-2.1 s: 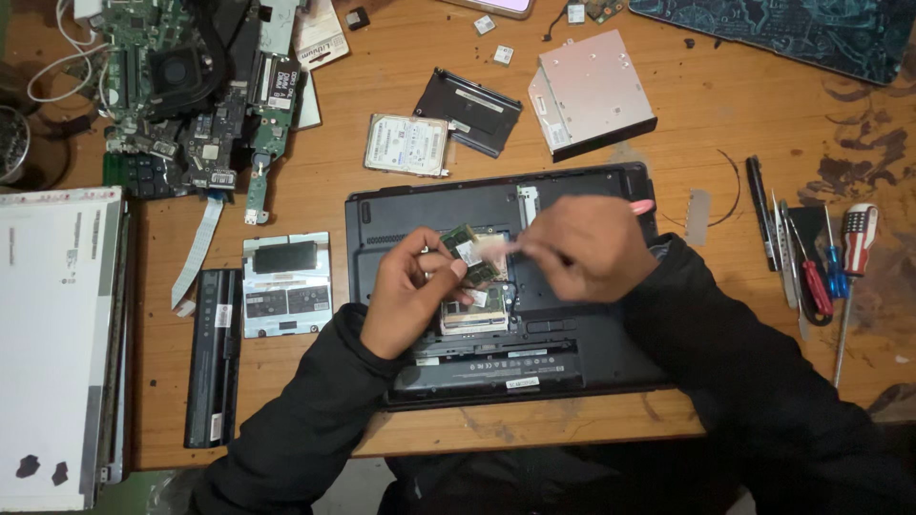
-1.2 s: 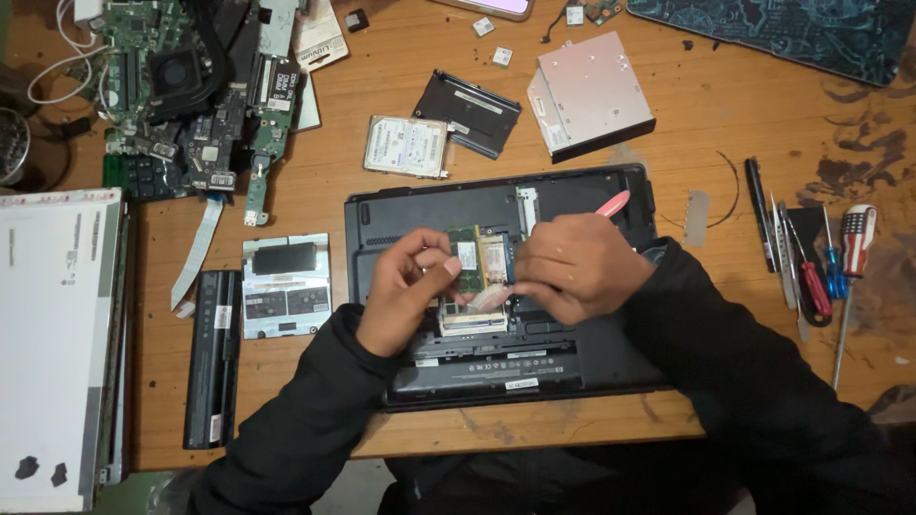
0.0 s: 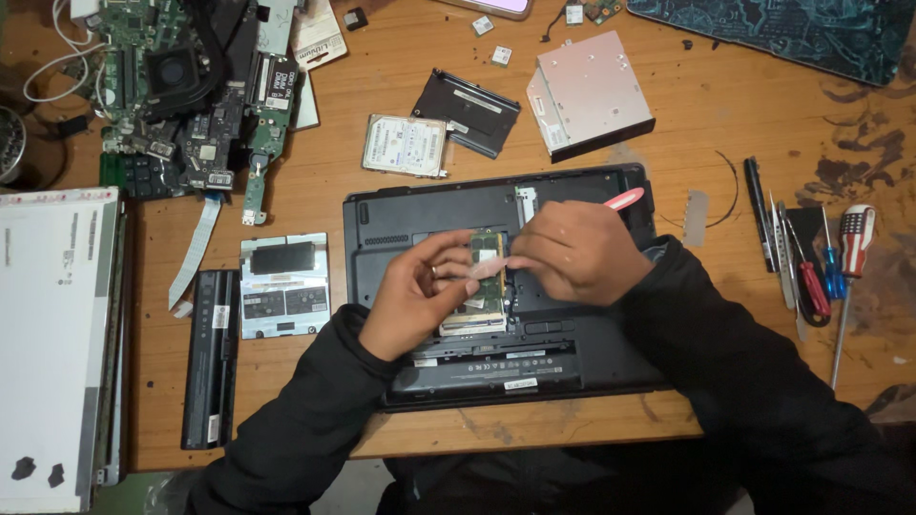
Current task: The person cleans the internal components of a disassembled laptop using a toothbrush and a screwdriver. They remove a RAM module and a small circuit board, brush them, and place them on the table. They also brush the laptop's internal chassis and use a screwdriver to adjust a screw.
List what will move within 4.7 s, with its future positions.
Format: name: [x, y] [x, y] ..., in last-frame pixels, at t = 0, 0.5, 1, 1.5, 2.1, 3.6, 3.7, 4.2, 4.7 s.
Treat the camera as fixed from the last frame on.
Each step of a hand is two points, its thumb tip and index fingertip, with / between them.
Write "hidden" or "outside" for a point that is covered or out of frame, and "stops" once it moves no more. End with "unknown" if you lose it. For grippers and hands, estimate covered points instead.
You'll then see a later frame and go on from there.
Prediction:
pink toothbrush: [555, 235] [554, 232] [563, 218] [548, 248] [549, 253] [544, 244] [557, 219] [557, 209] [554, 210]
green RAM module: [487, 259] [485, 261] [477, 259] [474, 257] [469, 266] [468, 276] stops
left hand: [474, 289]/[478, 240] [475, 288]/[471, 226] [467, 275]/[466, 226] [458, 266]/[457, 226] [459, 265]/[465, 232] [462, 272]/[469, 242] stops
right hand: [521, 265]/[521, 250] [515, 258]/[518, 246] [520, 231]/[527, 222] [514, 287]/[517, 275] [515, 289]/[517, 275] [526, 283]/[516, 276] [521, 246]/[522, 240] [528, 237]/[527, 232] [541, 237]/[526, 231]

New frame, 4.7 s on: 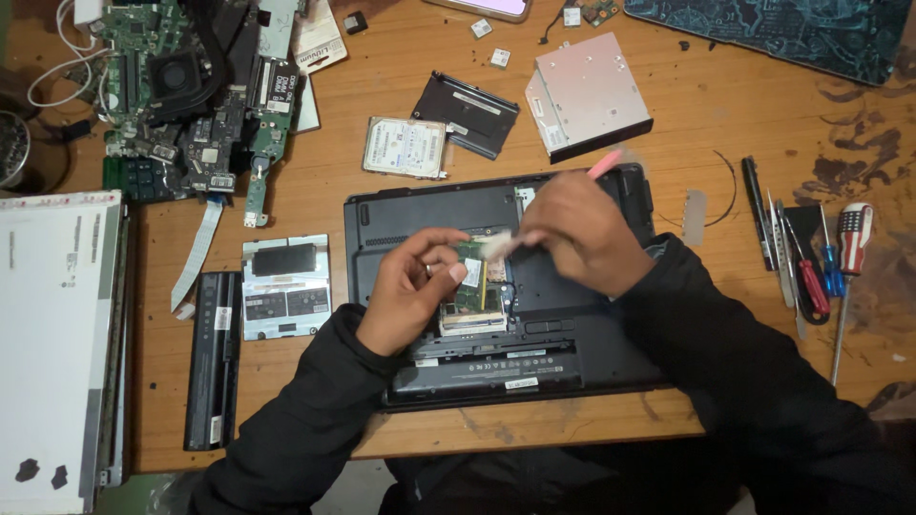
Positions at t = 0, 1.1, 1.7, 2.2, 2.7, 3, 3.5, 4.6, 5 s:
pink toothbrush: [552, 209] [531, 244] [554, 206] [557, 207] [562, 199] stops
green RAM module: [469, 276] [467, 276] [467, 274] [467, 275] [469, 273] [469, 261] stops
left hand: [463, 270]/[468, 242] [463, 271]/[466, 243] [461, 271]/[464, 243] [463, 271]/[465, 243] [462, 267]/[465, 241] [455, 267]/[461, 254] [447, 261]/[467, 247] [459, 268]/[463, 242] [460, 269]/[463, 245]
right hand: [540, 235]/[525, 229] [521, 282]/[508, 277] [528, 231]/[528, 231] [527, 231]/[530, 229] [530, 222]/[534, 217] [530, 212]/[540, 213] [530, 212]/[541, 210] [540, 219]/[535, 223] [533, 212]/[539, 209]

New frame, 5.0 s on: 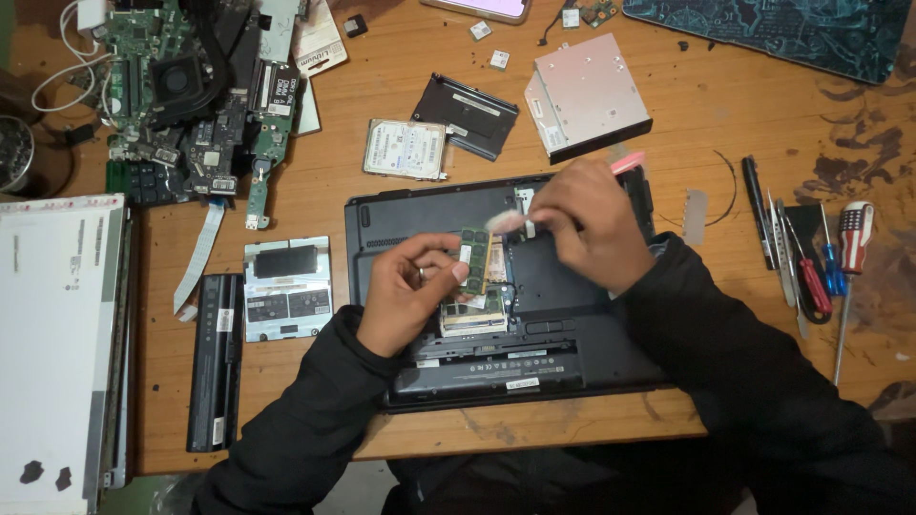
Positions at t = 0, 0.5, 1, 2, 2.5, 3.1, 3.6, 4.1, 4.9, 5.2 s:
pink toothbrush: [564, 196] [570, 186] [568, 181] [562, 187] [562, 187] [562, 188] [563, 188] [554, 224] [572, 269] [569, 270]
green RAM module: [474, 260] [472, 264] [166, 210] [271, 284] [299, 286] [332, 239] [277, 306] stops
left hand: [462, 270]/[465, 245] [464, 273]/[468, 249] [182, 213]/[164, 193] [288, 285]/[285, 247] [320, 285]/[320, 244] [344, 243]/[341, 188] [285, 288]/[290, 271] [359, 269]/[359, 260] [431, 326]/[433, 300] [437, 329]/[431, 309]
right hand: [535, 212]/[540, 210] [546, 194]/[553, 197] [545, 179]/[553, 192] [530, 180]/[541, 191] [530, 186]/[542, 191] [533, 188]/[544, 194] [521, 176]/[535, 184] [515, 264]/[520, 241] [553, 302]/[509, 290] [542, 302]/[510, 289]

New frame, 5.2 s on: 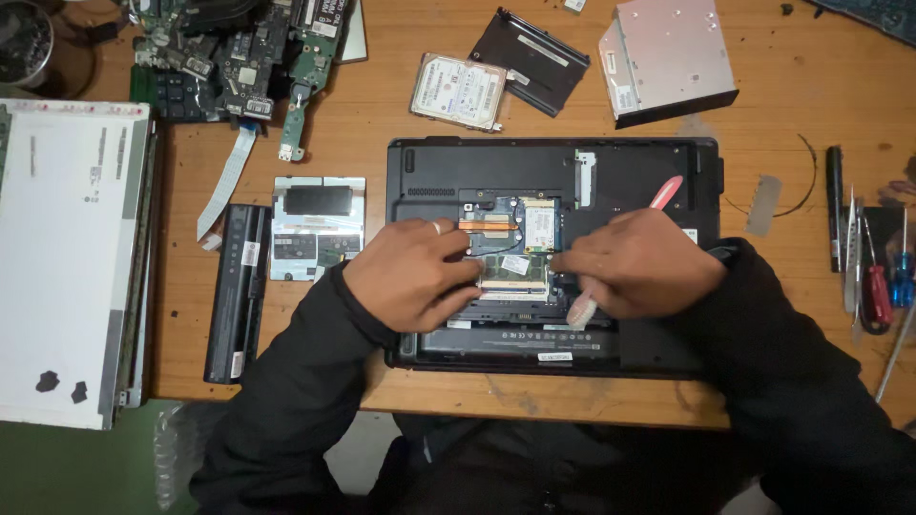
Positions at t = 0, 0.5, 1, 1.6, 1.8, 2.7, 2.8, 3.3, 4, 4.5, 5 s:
pink toothbrush: [625, 252] [628, 251] [628, 251] [626, 249] [628, 251] [630, 240] [627, 233] [655, 212] [632, 215] [614, 219] [594, 235]
green RAM module: [512, 267] [512, 267] [512, 267] [515, 267] [518, 270] [522, 236] [516, 216] [505, 215] [512, 228] [505, 214] [519, 216]
left hand: [475, 297]/[471, 275] [474, 300]/[474, 274] [474, 298]/[474, 272] [473, 298]/[473, 267] [479, 289]/[480, 252] [495, 239]/[488, 235] [493, 225]/[490, 224] [481, 225]/[474, 231] [493, 235]/[498, 223] [480, 217]/[509, 190] [474, 227]/[524, 182]
right hand: [589, 282]/[557, 264] [595, 284]/[557, 266] [593, 283]/[560, 262] [585, 278]/[560, 259] [575, 267]/[562, 245] [566, 251]/[568, 223] [578, 246]/[579, 209] [588, 211]/[597, 205] [565, 261]/[588, 239] [580, 233]/[570, 211] [580, 255]/[560, 236]

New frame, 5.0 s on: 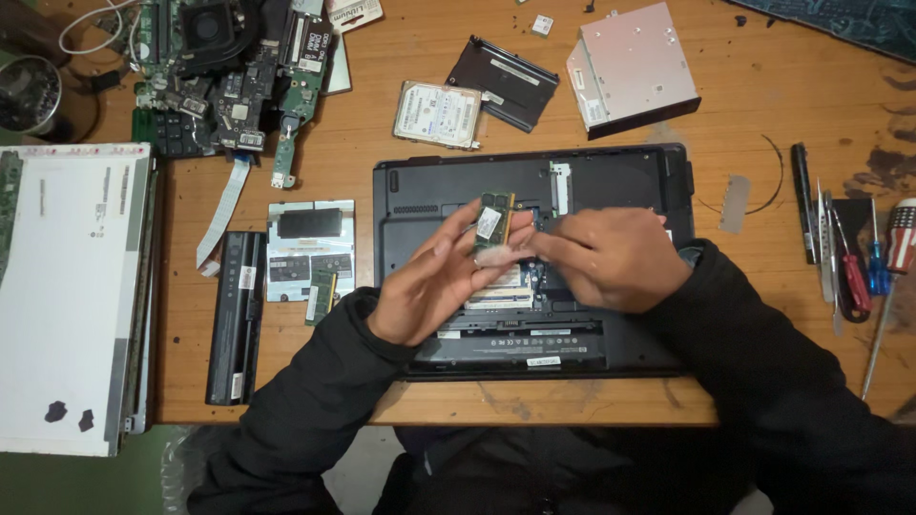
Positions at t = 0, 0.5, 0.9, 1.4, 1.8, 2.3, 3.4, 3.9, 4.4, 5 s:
pink toothbrush: [570, 240] [571, 251] [574, 248] [587, 227] [577, 261] [576, 259] [577, 264] [583, 249] [581, 257] [572, 255]
green RAM module: [494, 226] [500, 231] [508, 238] [483, 246] [471, 242] [480, 257] [484, 263] [489, 279] [476, 251] [482, 257]
left hand: [451, 238]/[498, 194] [458, 245]/[510, 204] [459, 257]/[517, 216] [473, 248]/[495, 224] [462, 252]/[466, 233] [472, 264]/[474, 251] [474, 269]/[479, 254] [479, 281]/[481, 274] [465, 257]/[472, 245] [474, 265]/[481, 256]
right hand: [559, 260]/[537, 243] [549, 268]/[547, 254] [556, 264]/[551, 250] [565, 231]/[573, 218] [557, 269]/[560, 258] [559, 271]/[558, 259] [551, 289]/[565, 285] [560, 259]/[570, 254] [558, 277]/[567, 273] [557, 280]/[563, 271]

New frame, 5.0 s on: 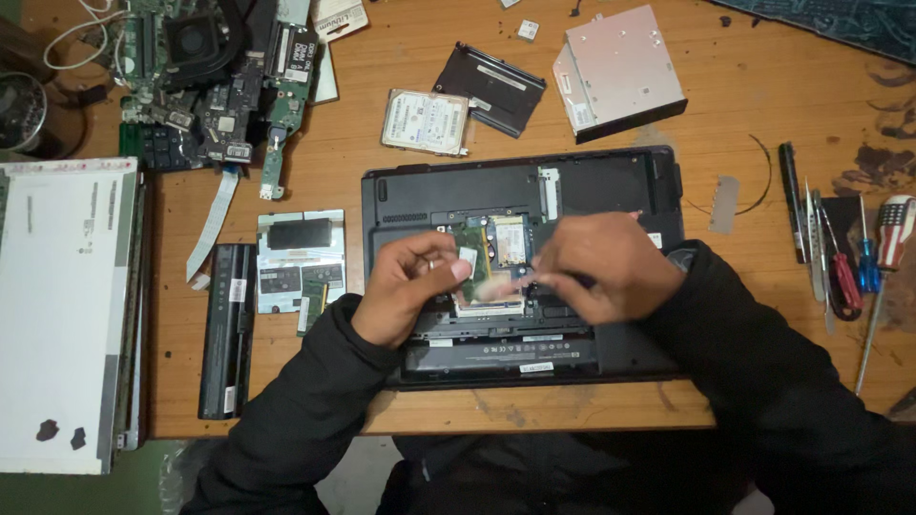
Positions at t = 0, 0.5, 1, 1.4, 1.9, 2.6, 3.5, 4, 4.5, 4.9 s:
pink toothbrush: [560, 259] [573, 238] [560, 267] [565, 262] [563, 265] [587, 222] [578, 216] [568, 229] [572, 249] [571, 254]
green RAM module: [471, 263] [476, 275] [475, 272] [475, 270] [476, 272] [471, 257] [488, 245] [491, 253] [486, 242] [484, 244]
left hand: [463, 272]/[470, 262] [465, 277]/[468, 262] [467, 277]/[470, 268] [465, 277]/[468, 265] [467, 278]/[470, 268] [449, 263]/[471, 251] [477, 284]/[473, 222] [479, 287]/[477, 222] [472, 281]/[469, 214] [469, 282]/[467, 215]
right hand: [545, 283]/[551, 274] [554, 246]/[557, 237] [544, 290]/[555, 286] [546, 286]/[553, 281] [551, 291]/[553, 280] [569, 228]/[575, 220] [560, 218]/[563, 208] [546, 232]/[548, 221] [547, 255]/[554, 248] [549, 271]/[553, 262]

